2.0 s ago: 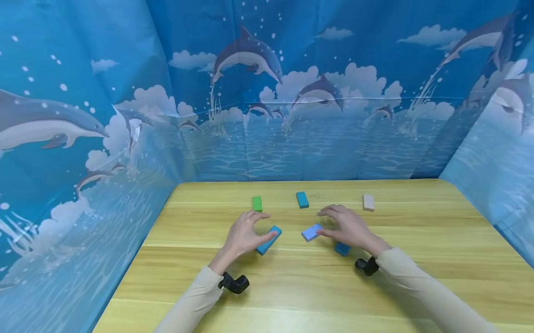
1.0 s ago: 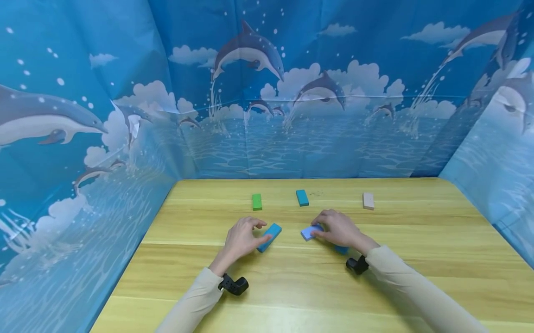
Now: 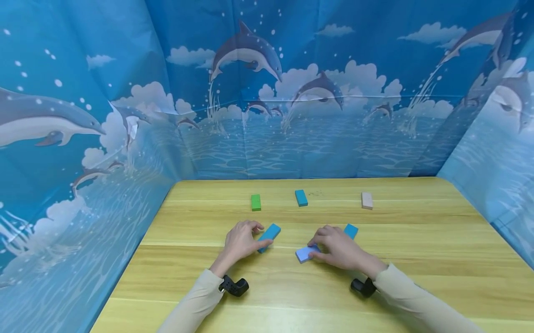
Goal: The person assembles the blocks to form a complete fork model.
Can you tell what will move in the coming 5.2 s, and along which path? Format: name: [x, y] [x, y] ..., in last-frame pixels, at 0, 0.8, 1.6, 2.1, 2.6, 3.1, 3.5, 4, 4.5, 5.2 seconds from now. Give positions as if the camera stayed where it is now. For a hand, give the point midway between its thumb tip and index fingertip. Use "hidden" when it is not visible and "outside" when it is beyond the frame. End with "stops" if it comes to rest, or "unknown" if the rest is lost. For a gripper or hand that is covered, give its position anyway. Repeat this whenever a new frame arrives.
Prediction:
lavender block: [308, 253] [306, 267] stops
long blue block: [269, 238] [268, 237] [271, 237] [281, 234] [294, 236] [299, 234] [300, 234] stops
left hand: [276, 236] [276, 240] [278, 237] [288, 234] [301, 236] [305, 235] stops
right hand: [317, 251] [315, 266] [318, 261] [320, 260] [322, 261] [322, 262] [323, 260] [324, 258] [326, 254] [346, 232]

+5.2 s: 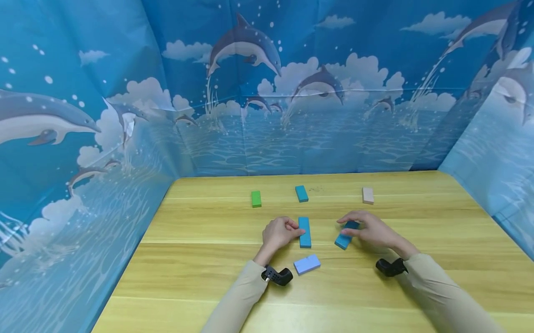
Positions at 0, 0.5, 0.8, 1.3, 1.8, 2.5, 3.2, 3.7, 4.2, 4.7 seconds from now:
long blue block: [347, 234] [348, 235] [350, 236] [353, 238] [348, 238] [334, 221] [311, 212] stops
right hand: [348, 229] [354, 230] [357, 232] [363, 236] [359, 238] [344, 222] [321, 211] [318, 211] [318, 212] [323, 211]

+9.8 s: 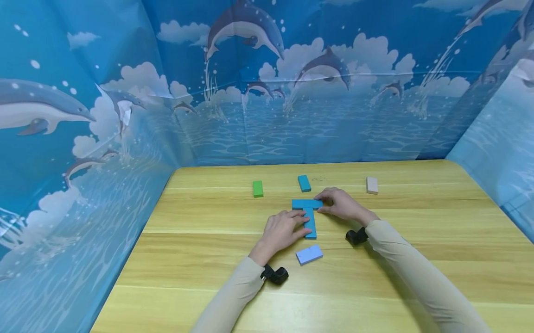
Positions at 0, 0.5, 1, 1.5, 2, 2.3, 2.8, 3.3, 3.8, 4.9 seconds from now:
right hand: [323, 205] [323, 205] [323, 204] [328, 209] [322, 248] [323, 255] [330, 262] [325, 259] stops

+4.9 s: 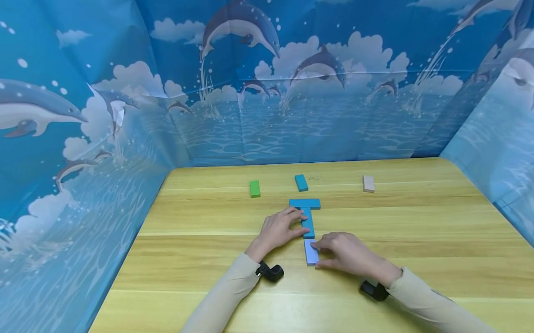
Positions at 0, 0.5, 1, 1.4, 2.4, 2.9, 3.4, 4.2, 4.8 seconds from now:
right hand: [322, 256] [321, 253] [320, 253] [320, 253] [320, 253] [320, 253] [319, 251] [357, 192] [375, 177]

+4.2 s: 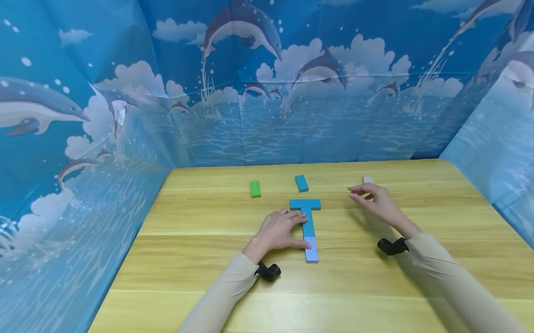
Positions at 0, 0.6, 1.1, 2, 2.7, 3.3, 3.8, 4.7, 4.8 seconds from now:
pale pink block: [368, 181] [368, 184] [369, 185] [367, 189] [352, 190] [334, 189] [327, 190] stops
right hand: [357, 193] [376, 178] [375, 181] [373, 187] [362, 183] [343, 181] [336, 183] [335, 188] [334, 189]

